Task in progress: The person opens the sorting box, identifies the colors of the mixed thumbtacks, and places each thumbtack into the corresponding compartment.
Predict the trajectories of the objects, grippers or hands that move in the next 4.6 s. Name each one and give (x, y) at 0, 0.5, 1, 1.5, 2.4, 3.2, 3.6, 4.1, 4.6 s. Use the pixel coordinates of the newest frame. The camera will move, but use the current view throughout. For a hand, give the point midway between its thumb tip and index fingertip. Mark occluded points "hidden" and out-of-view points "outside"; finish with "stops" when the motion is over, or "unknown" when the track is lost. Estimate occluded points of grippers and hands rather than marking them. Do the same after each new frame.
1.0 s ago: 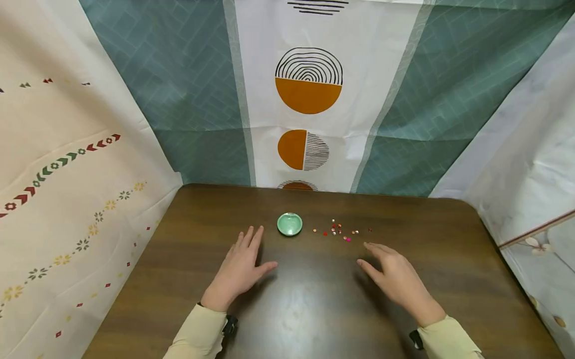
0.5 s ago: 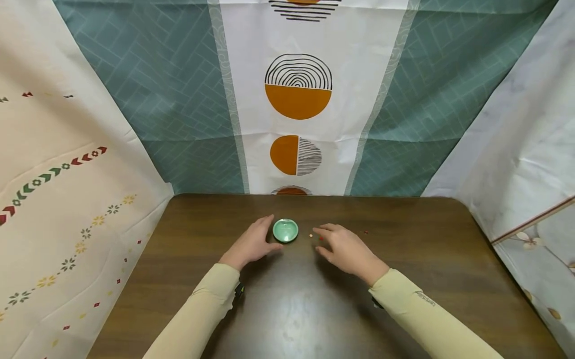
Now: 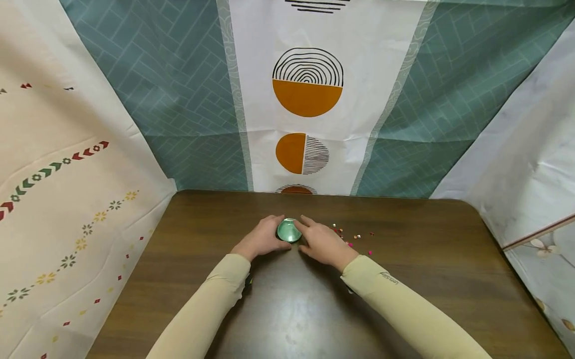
right hand: (294, 235) (285, 234) (286, 235) (283, 236) (284, 232) (285, 235) (287, 230) (289, 212) (289, 208)

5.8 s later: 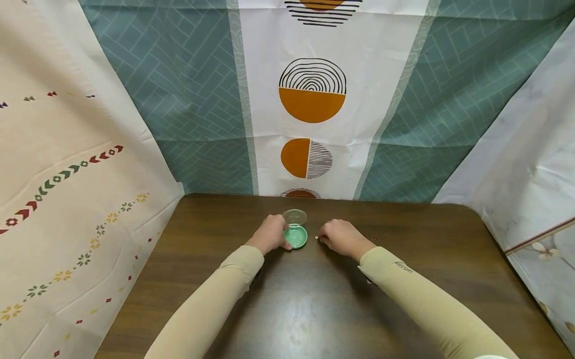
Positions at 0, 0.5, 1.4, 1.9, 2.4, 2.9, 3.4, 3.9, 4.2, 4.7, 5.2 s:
pale gold thumbtack: (316, 237) (315, 237) (314, 236) (315, 234) (315, 227) (308, 224) (301, 229) (299, 234) stops
right hand: (318, 241) (315, 240) (313, 238) (313, 237) (313, 227) (306, 225) (299, 232) (297, 235) (299, 236) (301, 234) (319, 230)

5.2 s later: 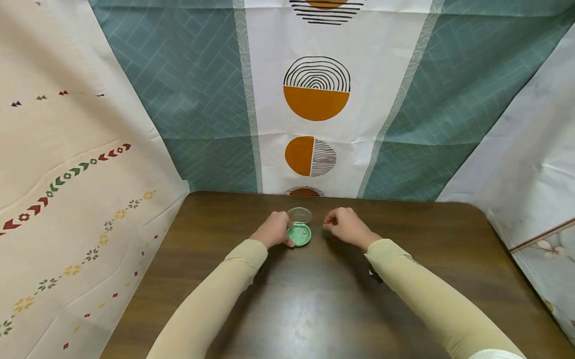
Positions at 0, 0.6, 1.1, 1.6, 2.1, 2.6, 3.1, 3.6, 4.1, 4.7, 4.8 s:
red thumbtack: (334, 238) (334, 238) (334, 239) (332, 239) (332, 241) (332, 241) (329, 235) (323, 221) (313, 222) (325, 226) (326, 231)
right hand: (322, 228) (336, 243) (333, 243) (331, 240) (331, 243) (332, 243) (326, 237) (320, 222) (311, 222) (321, 228) (325, 233)

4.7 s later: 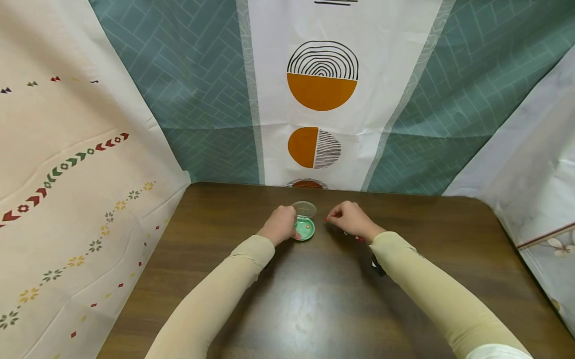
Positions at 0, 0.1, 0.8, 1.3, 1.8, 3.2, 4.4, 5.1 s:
red thumbtack: (328, 220) (330, 225) (312, 224) (310, 227) stops
red thumbtack: hidden hidden hidden hidden hidden (348, 224) (347, 222) (332, 209)
right hand: (325, 222) (328, 227) (310, 228) (308, 229) (306, 220) (353, 219) (345, 226) (331, 210)

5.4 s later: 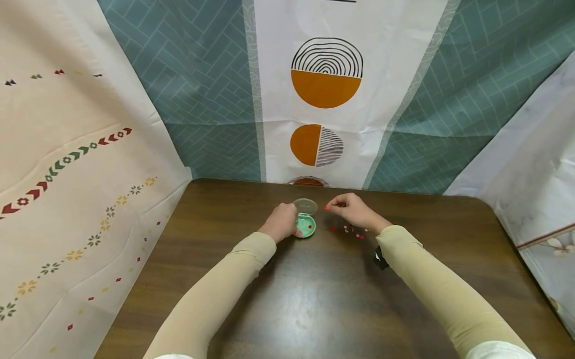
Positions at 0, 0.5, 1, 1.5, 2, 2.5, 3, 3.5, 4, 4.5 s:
red thumbtack: (326, 208) (313, 217) (309, 218) (310, 221) stops
right hand: (325, 209) (310, 219) (307, 220) (309, 224) (306, 226) (308, 224) (350, 197) (356, 218) stops

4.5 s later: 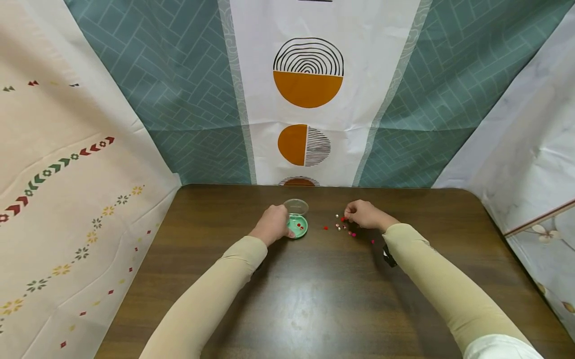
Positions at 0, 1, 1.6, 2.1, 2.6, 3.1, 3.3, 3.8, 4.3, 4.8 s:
red thumbtack: (345, 217) (345, 211) (324, 215) (319, 214) (321, 213) (307, 217) (306, 214) (320, 234) (320, 238) (318, 233)
right hand: (344, 218) (345, 213) (322, 211) (318, 214) (319, 214) (305, 219) (304, 218) (316, 240) (319, 243) (317, 235)

